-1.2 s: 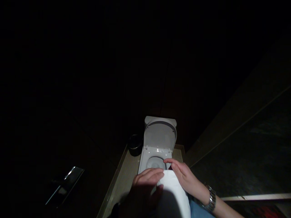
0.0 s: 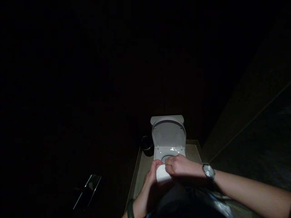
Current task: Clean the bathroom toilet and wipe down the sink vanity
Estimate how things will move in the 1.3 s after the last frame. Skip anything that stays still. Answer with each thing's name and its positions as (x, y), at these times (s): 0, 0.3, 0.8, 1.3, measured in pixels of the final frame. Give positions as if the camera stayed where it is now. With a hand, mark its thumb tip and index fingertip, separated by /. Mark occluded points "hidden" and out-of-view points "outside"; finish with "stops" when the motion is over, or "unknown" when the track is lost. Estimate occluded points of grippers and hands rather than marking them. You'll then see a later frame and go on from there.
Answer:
left hand: (168, 176)/(161, 165) (167, 177)/(162, 169) (165, 174)/(163, 170) (167, 172)/(167, 171)

